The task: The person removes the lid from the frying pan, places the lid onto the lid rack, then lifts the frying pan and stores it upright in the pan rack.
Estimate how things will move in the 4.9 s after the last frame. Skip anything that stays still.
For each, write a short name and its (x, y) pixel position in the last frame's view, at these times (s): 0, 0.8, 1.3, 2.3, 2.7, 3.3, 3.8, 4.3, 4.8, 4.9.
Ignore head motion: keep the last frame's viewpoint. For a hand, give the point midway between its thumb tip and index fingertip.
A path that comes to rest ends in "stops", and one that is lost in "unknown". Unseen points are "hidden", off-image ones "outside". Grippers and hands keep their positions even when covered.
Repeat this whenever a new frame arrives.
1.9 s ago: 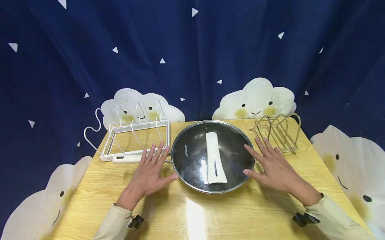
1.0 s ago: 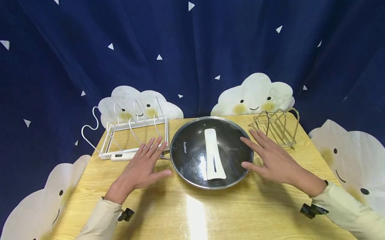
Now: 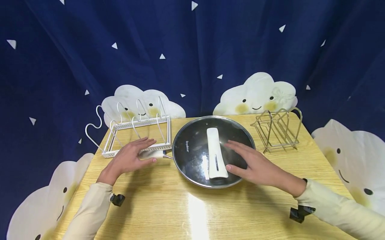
glass lid with white handle: (214, 151) (214, 151) (213, 151) (214, 151) (214, 151) (214, 150) (216, 148) (223, 143) (232, 137) (235, 136)
left hand: (158, 150) (155, 155) (155, 155) (155, 155) (155, 155) (155, 155) (155, 155) (155, 153) (157, 140) (159, 138)
right hand: (227, 155) (221, 156) (220, 156) (211, 160) (211, 159) (212, 159) (213, 158) (219, 156) (228, 153) (231, 151)

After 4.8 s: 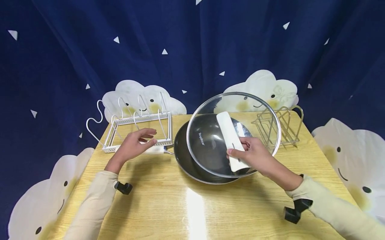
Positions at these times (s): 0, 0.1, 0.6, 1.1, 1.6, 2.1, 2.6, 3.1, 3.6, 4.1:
glass lid with white handle: (233, 134) (237, 133) (256, 127) (277, 117) (300, 108) (320, 103) (339, 97) (351, 94) (358, 95) (345, 98)
left hand: (159, 136) (160, 134) (178, 127) (196, 119) (213, 110) (235, 106) (248, 106) (264, 108) (270, 109) (271, 109)
right hand: (230, 150) (233, 148) (251, 145) (271, 139) (289, 129) (307, 122) (324, 117) (341, 114) (343, 114) (327, 118)

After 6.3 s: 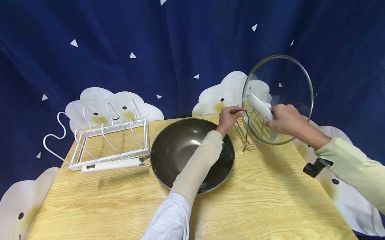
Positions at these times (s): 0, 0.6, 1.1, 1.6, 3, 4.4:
glass lid with white handle: (277, 99) (274, 101) (271, 101) (268, 102) (259, 103) (257, 105)
left hand: (245, 110) (244, 111) (244, 111) (245, 111) (241, 112) (230, 113)
right hand: (269, 121) (267, 121) (266, 123) (263, 125) (253, 127) (249, 125)

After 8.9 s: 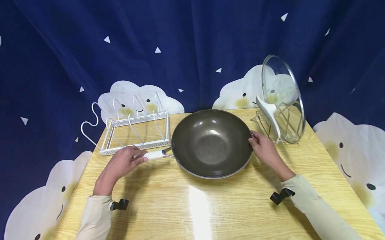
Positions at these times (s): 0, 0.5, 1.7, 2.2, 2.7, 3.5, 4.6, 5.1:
dark frying pan with white handle: (212, 143) (212, 142) (211, 138) (210, 137) (209, 136) (209, 134) stops
left hand: (149, 156) (150, 160) (153, 165) (153, 166) (155, 166) (162, 172) (173, 179) (179, 183)
right hand: (252, 134) (250, 129) (247, 121) (245, 120) (243, 118) (240, 115) (232, 109) (230, 107)

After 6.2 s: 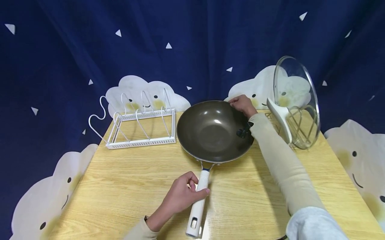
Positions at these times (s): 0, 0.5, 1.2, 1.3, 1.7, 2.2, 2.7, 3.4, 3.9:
left hand: (205, 189) (214, 189) (215, 189) (216, 190) (218, 197) (221, 209) (222, 209) (221, 210) (226, 217)
right hand: (232, 103) (232, 103) (229, 100) (227, 107) (227, 138) (227, 170) (217, 171) (207, 165) (210, 168)

